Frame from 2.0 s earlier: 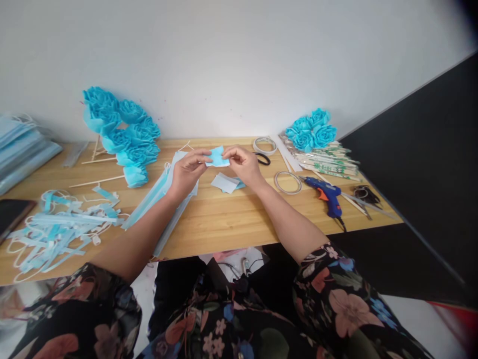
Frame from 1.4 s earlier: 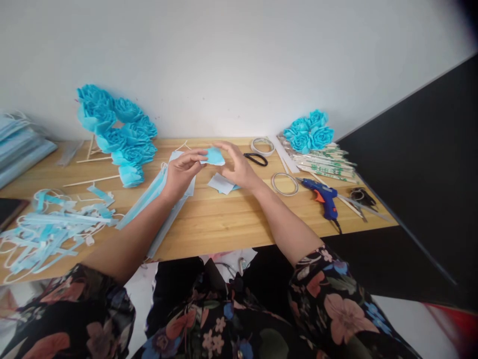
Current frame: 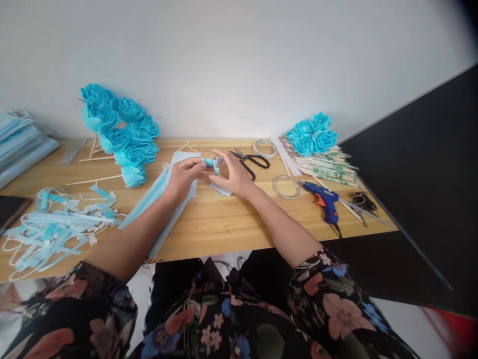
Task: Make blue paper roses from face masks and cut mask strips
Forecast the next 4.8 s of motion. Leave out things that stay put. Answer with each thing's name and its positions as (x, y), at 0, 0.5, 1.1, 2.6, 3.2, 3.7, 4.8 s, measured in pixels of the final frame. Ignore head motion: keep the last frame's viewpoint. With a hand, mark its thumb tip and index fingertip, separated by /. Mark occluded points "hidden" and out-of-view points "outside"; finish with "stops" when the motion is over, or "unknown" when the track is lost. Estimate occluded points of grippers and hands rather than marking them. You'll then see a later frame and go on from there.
small blue cut mask piece: (213, 164) (212, 161) (209, 159) (222, 165) (226, 182) (226, 182) (218, 181)
left hand: (209, 163)/(208, 163) (206, 159)/(204, 165) (205, 158)/(201, 170) (208, 161)/(204, 174) (204, 155)/(201, 169) (250, 315)/(249, 323) unknown
right hand: (211, 177)/(208, 154) (220, 165)/(223, 166) (215, 168)/(218, 169) (229, 158)/(231, 163) (231, 159)/(227, 161) (230, 162)/(227, 165) (226, 184)/(219, 182)

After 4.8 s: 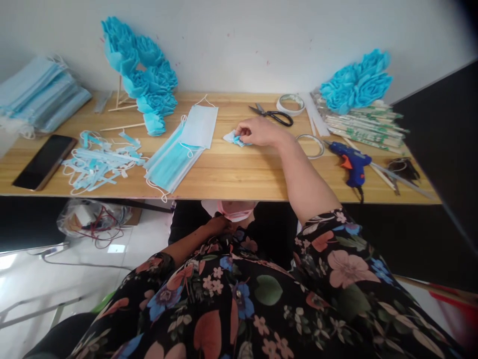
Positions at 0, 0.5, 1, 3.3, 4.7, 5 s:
small blue cut mask piece: (235, 138) (229, 132) (231, 129) (231, 127) (232, 129) (234, 131)
right hand: (242, 141)/(235, 139) (238, 132)/(230, 131) (240, 120)/(232, 120) (240, 125)/(232, 124) (239, 143)/(232, 137) (231, 130)/(234, 138)

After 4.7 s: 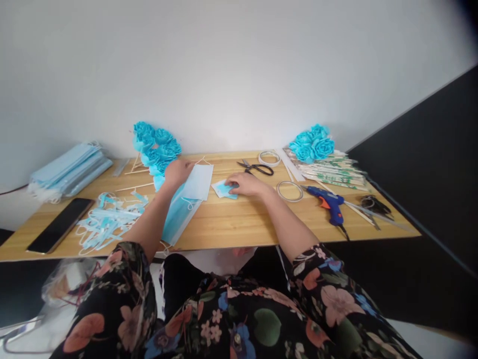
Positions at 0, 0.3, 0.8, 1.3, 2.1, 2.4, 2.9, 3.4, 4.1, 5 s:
pale whitish face mask: (198, 182) (199, 182) (207, 175) (217, 177) (211, 170) (210, 167) (217, 181) (224, 161) (214, 155) (227, 172)
left hand: (193, 164)/(192, 168) (195, 172)/(193, 174) (203, 159)/(200, 163) (209, 163)/(202, 147) (212, 165)/(213, 168) (203, 158)/(207, 166) (218, 172)/(219, 181) (217, 172)/(218, 175) (214, 170)/(214, 164) (216, 173)/(222, 172)
right hand: (231, 192)/(226, 187) (224, 184)/(227, 188) (218, 173)/(213, 171) (224, 170)/(228, 178) (221, 170)/(224, 175) (226, 168)/(226, 172) (226, 165)/(229, 169) (236, 155)/(231, 162) (222, 169)/(224, 173) (239, 154)/(241, 160)

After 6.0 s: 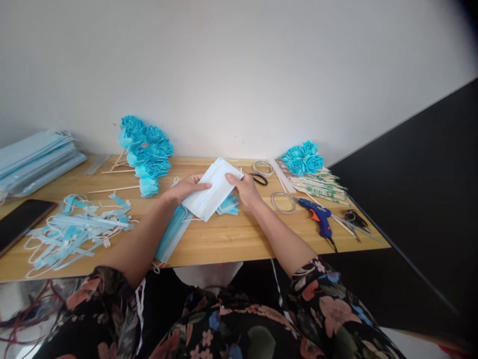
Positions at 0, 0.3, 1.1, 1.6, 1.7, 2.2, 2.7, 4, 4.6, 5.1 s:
pale whitish face mask: (213, 188) (212, 180) (238, 174) (232, 176) stops
small stack of blue face masks: (173, 230) (173, 230) (173, 230) (169, 218) (171, 220) (169, 216) (169, 217) (168, 214) (170, 212) (176, 193)
left hand: (213, 186)/(216, 183) (212, 180)/(214, 175) (187, 168)/(181, 175) (166, 210)/(162, 214) (165, 209)/(162, 213) (161, 205)/(157, 208) (172, 193)/(179, 188) (181, 188)/(187, 180) (184, 192)/(188, 184) (174, 168)/(169, 166)
right hand: (225, 174)/(226, 172) (224, 174)/(222, 177) (244, 163)/(242, 164) (238, 166)/(237, 168) (239, 166)/(238, 167) (237, 168)/(238, 167) stops

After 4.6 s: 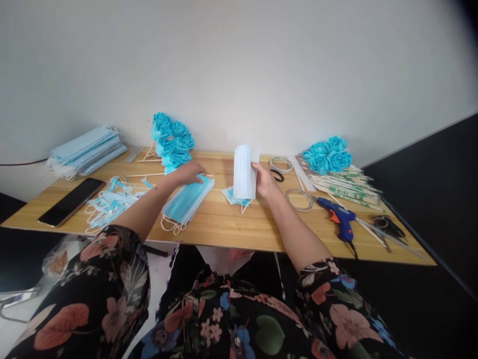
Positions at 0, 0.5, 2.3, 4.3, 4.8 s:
pale whitish face mask: (245, 172) (246, 171) (258, 163) (223, 169) (223, 171)
small stack of blue face masks: (188, 198) (193, 180) (198, 202) stops
left hand: (202, 182)/(205, 175) (193, 157)/(189, 156) (225, 187)/(230, 181) (218, 163)/(217, 168) (218, 161)/(217, 170)
right hand: (250, 162)/(250, 163) (250, 161)/(251, 164) (262, 156)/(264, 156) (234, 167)/(235, 175) (234, 168)/(236, 178)

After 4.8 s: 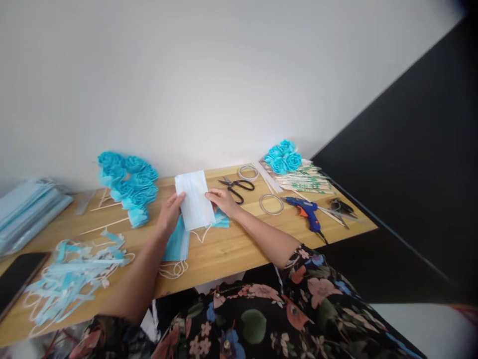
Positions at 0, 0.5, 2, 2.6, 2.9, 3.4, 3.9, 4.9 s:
pale whitish face mask: (195, 199) (202, 208) (205, 223) (206, 222) (200, 209) (193, 198) (198, 193) (209, 188)
left hand: (187, 193)/(188, 199) (191, 196)/(191, 208) (205, 211)/(207, 204) (207, 217)/(207, 208) (200, 205)/(200, 199) (191, 195)/(190, 191) (199, 202)/(197, 192) (203, 209)/(203, 198)
right hand: (205, 195)/(210, 203) (209, 188)/(216, 198) (209, 189)/(208, 197) (208, 191)/(208, 192) (213, 185)/(209, 192) (203, 200)/(202, 198) (207, 193)/(205, 190) (219, 180)/(216, 182)

